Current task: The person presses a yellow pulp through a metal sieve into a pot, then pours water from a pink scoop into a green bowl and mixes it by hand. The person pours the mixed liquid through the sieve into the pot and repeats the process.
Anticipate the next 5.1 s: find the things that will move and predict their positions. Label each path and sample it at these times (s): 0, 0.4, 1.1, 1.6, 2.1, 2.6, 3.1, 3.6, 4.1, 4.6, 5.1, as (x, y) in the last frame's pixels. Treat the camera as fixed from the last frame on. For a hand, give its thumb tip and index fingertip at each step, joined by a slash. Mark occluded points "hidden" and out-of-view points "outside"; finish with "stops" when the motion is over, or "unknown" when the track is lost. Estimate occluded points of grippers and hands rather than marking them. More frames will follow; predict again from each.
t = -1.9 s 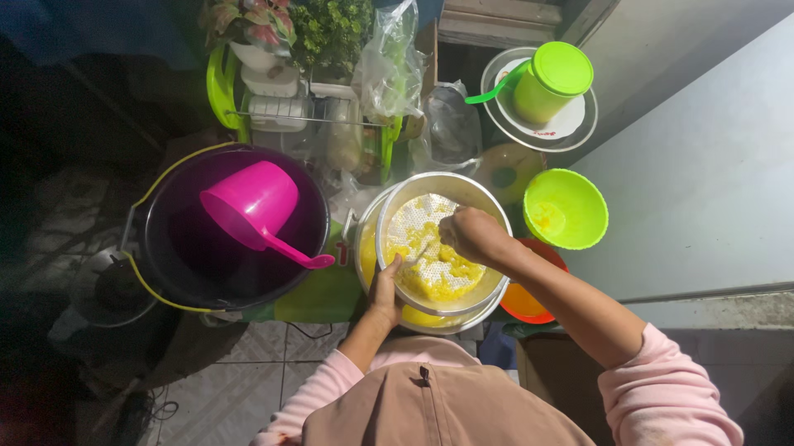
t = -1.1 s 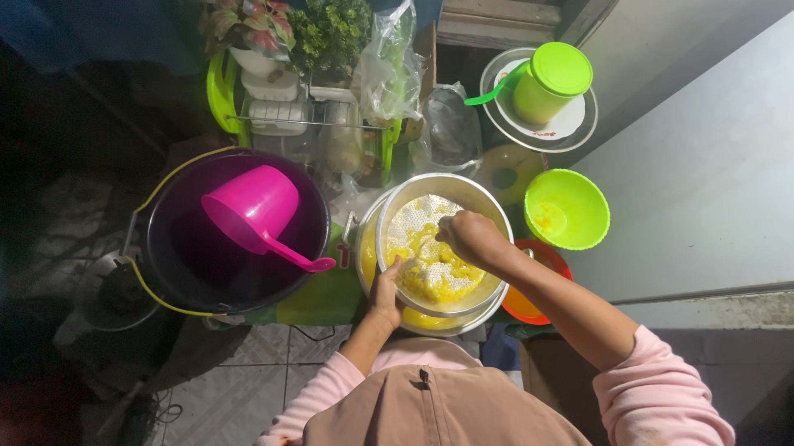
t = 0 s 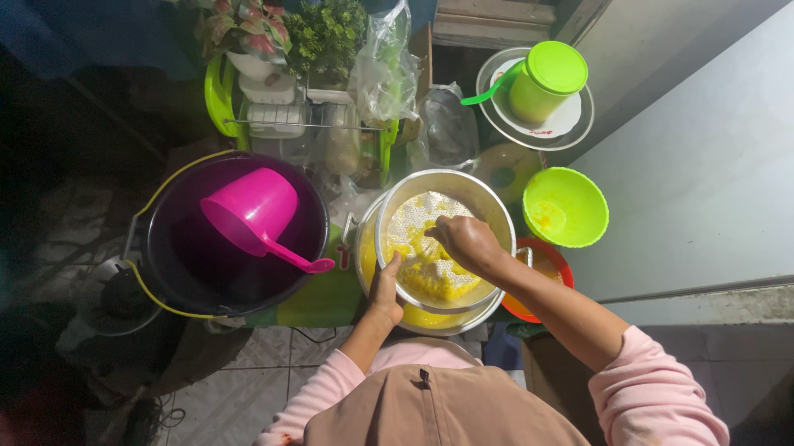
round metal sieve: (445, 242) (446, 241) (447, 242) (441, 242) (443, 244) (445, 245) (450, 246) (456, 242) (464, 237) (460, 235) (459, 231)
clump of yellow pulp: hidden hidden hidden hidden hidden hidden hidden (469, 239) (504, 219) (563, 222) (563, 218)
left hand: (397, 253)/(408, 249) (396, 253)/(406, 248) (398, 253)/(406, 250) (393, 253)/(399, 247) (395, 254)/(401, 249) (398, 253)/(405, 250) (405, 252)/(413, 250) (410, 249)/(417, 247) (423, 246)/(427, 242) stops
right hand: (427, 234)/(444, 234) (425, 234)/(444, 238) (426, 246)/(435, 220) (442, 226)/(435, 220) (437, 226)/(456, 237) (447, 226)/(465, 238) (447, 238)/(465, 237) (466, 250)/(469, 227) (512, 225)/(506, 210) (556, 220)/(569, 215) (564, 206)/(571, 197)

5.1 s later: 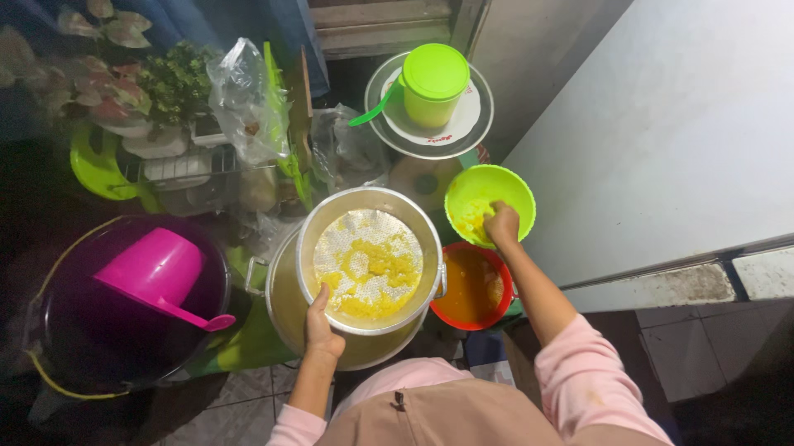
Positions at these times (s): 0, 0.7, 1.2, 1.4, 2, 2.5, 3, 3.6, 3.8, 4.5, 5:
round metal sieve: (370, 261) (369, 261) (370, 263) (376, 265) (363, 262) (362, 251) (344, 261) (339, 260) (339, 264) (331, 257) (333, 256)
clump of yellow pulp: (385, 265) (356, 297) (347, 306) (348, 299) (392, 290) (371, 300) (352, 271) (360, 248) (357, 244) (349, 243) (346, 245)
left hand: (325, 284)/(335, 276) (316, 278)/(331, 270) (313, 278)/(328, 270) (317, 279)/(334, 271) (307, 276)/(323, 270) (306, 267)/(325, 259) (283, 265)/(309, 260) (278, 268)/(306, 261) (277, 266)/(306, 261) (268, 258)/(296, 250) (268, 257)/(296, 251)
right hand: (485, 208)/(492, 196) (366, 292)/(354, 280) (351, 302)/(338, 290) (327, 270)/(321, 251) (385, 269)/(391, 254) (361, 303)/(361, 294) (345, 258)/(340, 261) (343, 267)/(356, 252) (335, 260)/(353, 246) (322, 251)/(348, 243) (317, 247)/(345, 245)

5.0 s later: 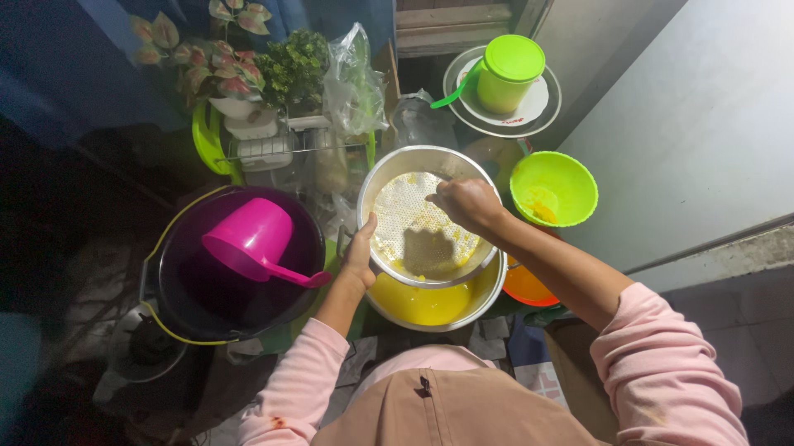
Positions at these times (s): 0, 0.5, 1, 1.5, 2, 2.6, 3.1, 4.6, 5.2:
round metal sieve: (429, 217) (430, 218) (433, 218) (434, 218) (430, 212) (423, 204) (424, 207) (413, 219) (428, 224)
clump of yellow pulp: (453, 199) (452, 202) (455, 201) (457, 206) (485, 184) (564, 184) (556, 205) stops
left hand: (374, 214)/(391, 214) (373, 213)/(393, 213) (375, 213)/(395, 213) (378, 214)/(397, 215) (378, 214)/(396, 215) (377, 213)/(387, 213) (379, 214)/(387, 215) (367, 234)/(380, 233) (375, 235)/(388, 231)
right hand: (428, 201)/(450, 201) (428, 201)/(449, 205) (431, 204)/(449, 204) (448, 208)/(448, 205) (500, 190)/(481, 172) (569, 187)/(567, 175) (580, 177)/(580, 175) (473, 213)/(466, 205) (360, 228)/(357, 219)

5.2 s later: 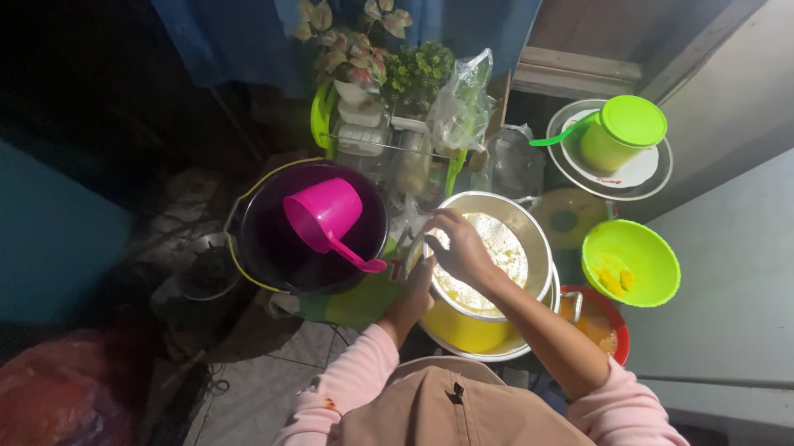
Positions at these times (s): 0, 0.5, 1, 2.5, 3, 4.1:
round metal sieve: (486, 256) (482, 262) (478, 262) (631, 373) (608, 383) (575, 353)
left hand: (434, 249)/(445, 250) (430, 251)/(428, 255) (422, 248)/(425, 248) (559, 343)/(582, 308) (548, 351)/(579, 323) (579, 351)/(579, 323)
right hand: (427, 238)/(427, 229) (358, 248)/(364, 232) (358, 253)/(367, 235) (713, 388)/(709, 378) (676, 390)/(677, 378) (632, 359)/(641, 358)

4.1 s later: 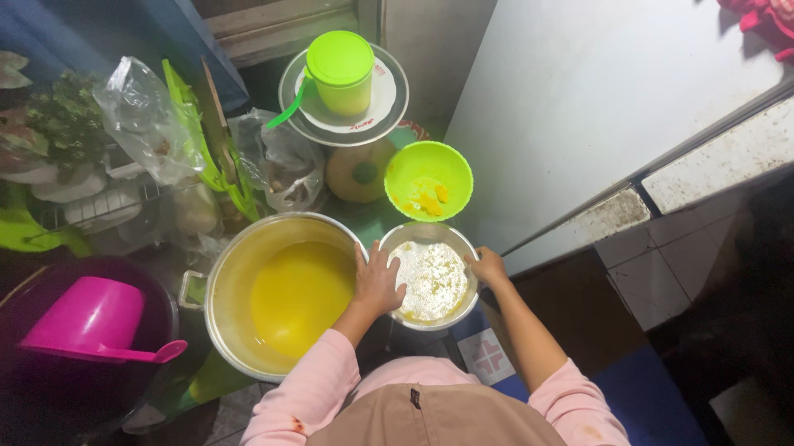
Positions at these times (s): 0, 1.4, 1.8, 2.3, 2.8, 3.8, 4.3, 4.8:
round metal sieve: (429, 275) (385, 288) stops
green plastic bowl: (428, 181) (302, 271) (298, 280) (298, 276) (292, 268) (273, 281) (265, 268) (267, 267)
pink water scoop: (87, 321) (87, 321) (87, 321) (85, 316) (94, 326) (114, 257) (232, 234) (273, 234)
left hand: (404, 287)/(394, 262) (269, 322)/(271, 309) (260, 335)/(248, 314) (240, 321)/(252, 309) (236, 313)/(248, 303) (212, 315)/(229, 303) (218, 319)/(228, 304) (219, 319)/(230, 304)
right hand: (467, 255)/(476, 248) (329, 253)/(328, 246) (192, 306)/(184, 288) (127, 350)/(128, 334) (137, 346)/(145, 340) (186, 309)/(176, 286) (288, 295)/(289, 262) (323, 295)/(323, 261)

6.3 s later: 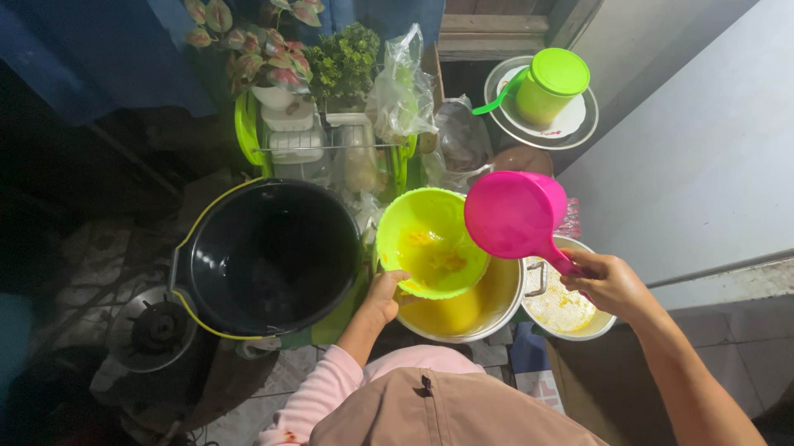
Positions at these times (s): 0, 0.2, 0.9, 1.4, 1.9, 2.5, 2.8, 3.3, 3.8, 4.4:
pink water scoop: (516, 217) (516, 217) (514, 219) (511, 220) (503, 224) (500, 224) (499, 223) (493, 218) (480, 218) (309, 210)
right hand: (563, 281)/(555, 254) (564, 282)/(555, 254) (560, 284)/(553, 256) (557, 286)/(550, 252) (554, 292)/(547, 261) (550, 294)/(544, 262) (549, 293)/(542, 263) (539, 291)/(532, 269) (542, 290)/(525, 267) (358, 267)/(353, 245)

